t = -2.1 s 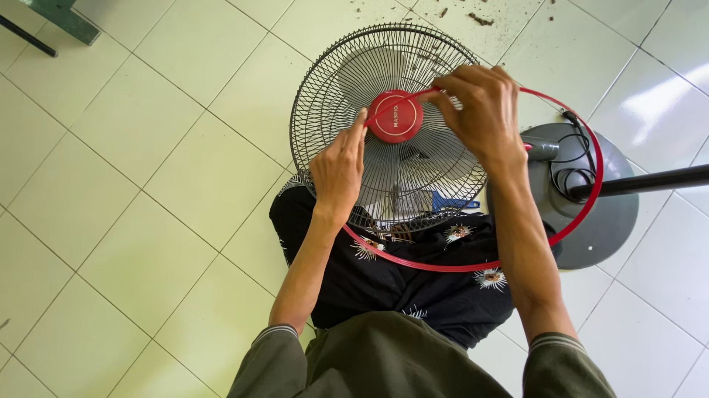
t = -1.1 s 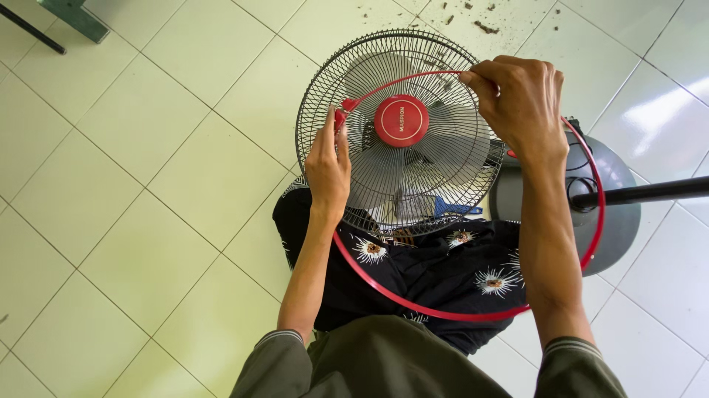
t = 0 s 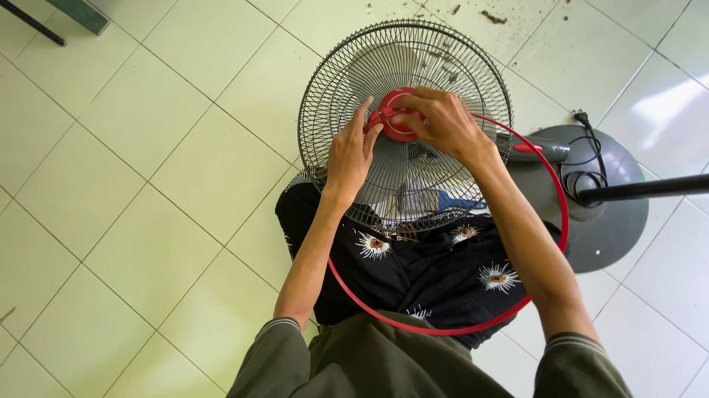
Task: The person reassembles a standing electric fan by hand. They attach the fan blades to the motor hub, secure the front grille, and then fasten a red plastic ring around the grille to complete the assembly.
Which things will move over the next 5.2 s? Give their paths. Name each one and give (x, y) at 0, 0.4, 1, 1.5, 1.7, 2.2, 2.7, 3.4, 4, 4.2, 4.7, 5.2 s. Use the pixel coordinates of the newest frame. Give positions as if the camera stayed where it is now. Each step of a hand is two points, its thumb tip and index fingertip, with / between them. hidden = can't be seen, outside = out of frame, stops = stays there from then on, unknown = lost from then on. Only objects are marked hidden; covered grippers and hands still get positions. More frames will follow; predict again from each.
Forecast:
red plastic ring: (446, 221) (441, 220) (441, 219) (443, 217) (443, 215) (440, 214) (403, 181) stops
fan head with wire grille and red cap: (403, 122) (403, 122) (403, 122) (403, 122) (403, 122) (403, 122) (403, 122) (395, 115) (356, 88) (355, 88) (358, 78) (353, 79)
left hand: (377, 127)/(370, 105) (384, 131)/(384, 109) (387, 130)/(383, 101) (385, 128)/(381, 106) (388, 134)/(384, 111) (385, 136)/(380, 122) (336, 116)/(300, 89) (344, 131)/(310, 100) (309, 99)/(275, 70) (301, 89)/(278, 66) (393, 129)/(383, 79) (400, 131)/(389, 81)
right hand: (397, 117)/(398, 106) (395, 132)/(398, 117) (396, 137)/(399, 117) (407, 115)/(398, 104) (410, 118)/(402, 109) (419, 123)/(412, 105) (502, 98)/(518, 80) (454, 136)/(490, 76) (416, 106)/(453, 47) (410, 107)/(447, 50) (424, 139)/(425, 140) (442, 157)/(446, 139)

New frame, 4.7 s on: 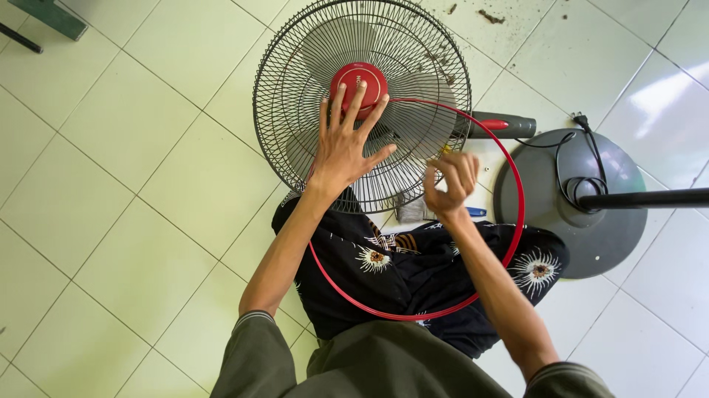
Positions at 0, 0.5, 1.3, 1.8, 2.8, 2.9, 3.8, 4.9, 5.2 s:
red plastic ring: (413, 208) (413, 208) (413, 208) (413, 208) (413, 208) (413, 208) (413, 208) (413, 208) (439, 237)
fan head with wire grille and red cap: (360, 98) (355, 98) (352, 96) (355, 104) (358, 108) (358, 108) (373, 120) (408, 143) (409, 141)
yellow-handled screwdriver: (445, 151) (443, 154) (445, 194) (426, 129) (449, 115) stops
left hand: (398, 150)/(387, 97) (404, 153)/(393, 99) (405, 163)/(392, 102) (395, 153)/(368, 93) (342, 116)/(317, 76) (324, 108)/(293, 72) (336, 121)/(284, 77) (380, 138)/(369, 121) (390, 148)/(375, 134)
right hand: (430, 161)/(431, 161) (444, 166)/(449, 147) (424, 210)/(435, 209) (424, 142)/(426, 141) (383, 105)/(421, 58) (403, 98)/(442, 53) (439, 124)/(483, 76) (463, 153)/(498, 111) (480, 142)/(490, 127)

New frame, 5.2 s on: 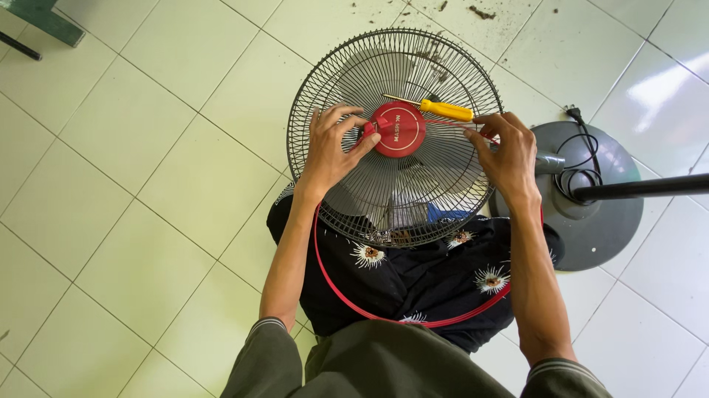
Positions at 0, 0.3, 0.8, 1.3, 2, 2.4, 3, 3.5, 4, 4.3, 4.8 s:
red plastic ring: (427, 221) (430, 214) (439, 201) (372, 200) (373, 135) (408, 133) (393, 111) (388, 113) (397, 127) (415, 123) (448, 119)
fan head with wire grille and red cap: (395, 133) (395, 133) (395, 133) (395, 133) (395, 133) (395, 133) (395, 133) (395, 133) (395, 133) (395, 133) (410, 119)
left hand: (380, 140)/(366, 128) (381, 133)/(374, 116) (362, 129)/(369, 112) (270, 39)/(278, 21) (383, 106)/(376, 105) (297, 116)/(282, 100) (274, 137)/(277, 133) (244, 118)/(246, 109) (270, 116)/(271, 106) (276, 113)/(274, 101) (495, 163)/(507, 134)
right hand: (466, 132)/(476, 117) (483, 110)/(484, 107) (492, 88)/(495, 86) (501, 28)/(481, 49) (457, 122)/(441, 117) (476, 152)/(464, 143) (469, 155)/(461, 143) (475, 174)/(489, 146) (482, 170)/(489, 186) (504, 134)/(510, 129) (493, 136)/(499, 132)

